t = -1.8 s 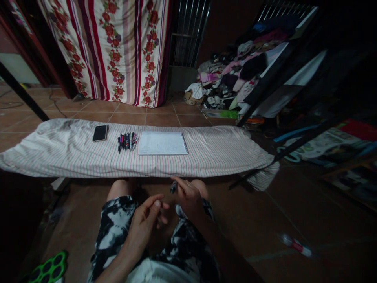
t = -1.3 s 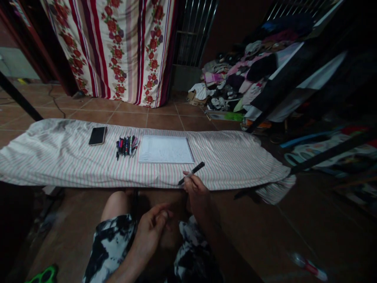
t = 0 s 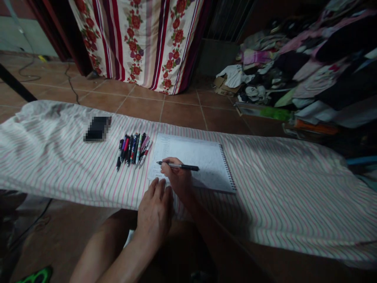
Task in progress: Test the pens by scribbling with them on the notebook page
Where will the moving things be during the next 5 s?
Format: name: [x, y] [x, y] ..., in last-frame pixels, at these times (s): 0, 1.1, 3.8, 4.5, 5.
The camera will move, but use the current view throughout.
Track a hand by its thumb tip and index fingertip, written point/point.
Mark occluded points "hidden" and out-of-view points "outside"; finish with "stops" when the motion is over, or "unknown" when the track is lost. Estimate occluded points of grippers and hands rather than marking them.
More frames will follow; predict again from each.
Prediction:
black and clear pen: [178, 166] [170, 171] [268, 192] [262, 189] [254, 186]
right hand: [163, 163]/[163, 162] [156, 173]/[156, 174] [239, 189]/[236, 190] [234, 185]/[231, 186] [229, 184]/[227, 185]

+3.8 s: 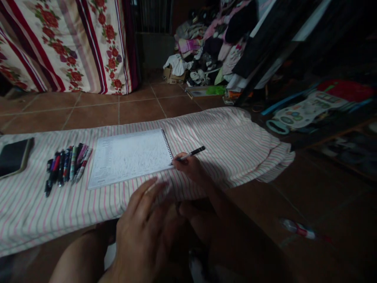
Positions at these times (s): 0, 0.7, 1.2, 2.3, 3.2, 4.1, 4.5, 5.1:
black and clear pen: [188, 156] [184, 155] [180, 155] [187, 140] [186, 142] [181, 143] stops
right hand: [173, 162]/[174, 163] [169, 160]/[170, 162] [168, 161]/[168, 162] [183, 151]/[188, 145] [187, 149]/[188, 145] [185, 149]/[185, 149] [185, 147]/[187, 147] [153, 154]/[151, 152]

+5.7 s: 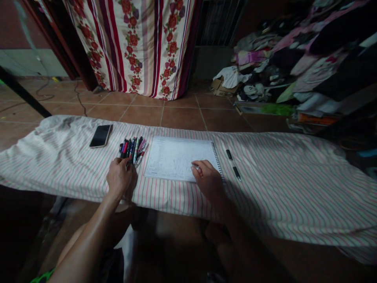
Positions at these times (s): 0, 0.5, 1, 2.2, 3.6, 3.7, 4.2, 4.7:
pink and black pen: [125, 149] [125, 149] [125, 149] [123, 151] [164, 144] [175, 149] [196, 157] [179, 155]
left hand: [130, 164]/[130, 159] [131, 164]/[130, 160] [128, 164]/[128, 159] [117, 162]/[119, 157] [152, 159]/[151, 155] [161, 162]/[161, 158] [179, 168]/[177, 162] [181, 166]/[179, 159]
right hand: [194, 167]/[191, 164] [191, 166]/[189, 163] [190, 166]/[187, 163] [187, 165]/[185, 164] [182, 166]/[179, 162] [180, 166]/[177, 160] [187, 162]/[183, 161] [184, 165]/[180, 158]

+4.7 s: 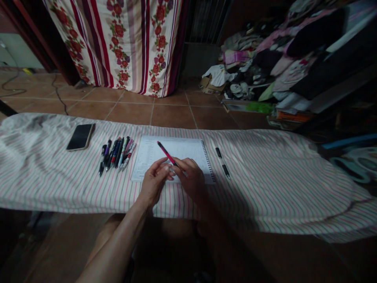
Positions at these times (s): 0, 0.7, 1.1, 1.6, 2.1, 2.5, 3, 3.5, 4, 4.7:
pink and black pen: [168, 156] [159, 164] [159, 165] [163, 166] [164, 167] [163, 166] stops
right hand: [173, 166]/[170, 159] [179, 164]/[177, 161] [180, 164]/[177, 161] [184, 160]/[180, 165] [186, 160]/[184, 166] [185, 160]/[183, 163] [185, 158]/[180, 156] [182, 160]/[180, 162] stops

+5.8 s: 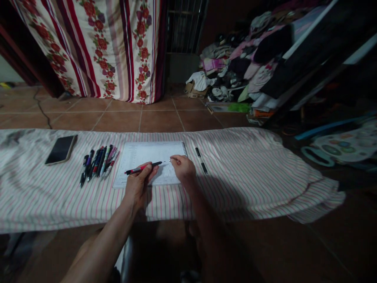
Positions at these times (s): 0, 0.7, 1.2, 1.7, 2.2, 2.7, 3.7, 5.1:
pink and black pen: [144, 167] [146, 159] [145, 160] [144, 161] [145, 162] [147, 163] [156, 161] [161, 165]
left hand: [150, 166]/[150, 164] [151, 158]/[151, 157] [150, 160]/[150, 159] [150, 160]/[150, 159] [151, 162]/[150, 160] [152, 163]/[152, 161] [159, 163]/[159, 157] [157, 170]/[159, 168]
right hand: [172, 160]/[169, 159] [174, 161]/[172, 162] [173, 160]/[173, 158] [175, 161]/[171, 160] [165, 161]/[162, 158] [165, 161]/[163, 161] [169, 156]/[169, 163] [164, 159]/[166, 167]

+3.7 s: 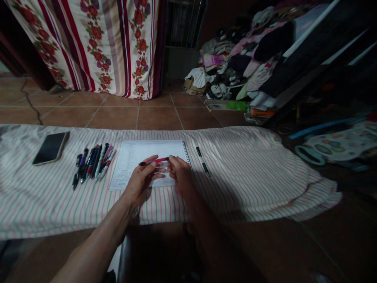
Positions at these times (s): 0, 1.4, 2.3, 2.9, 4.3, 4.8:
left hand: [160, 164]/[159, 157] [157, 171]/[158, 168] stops

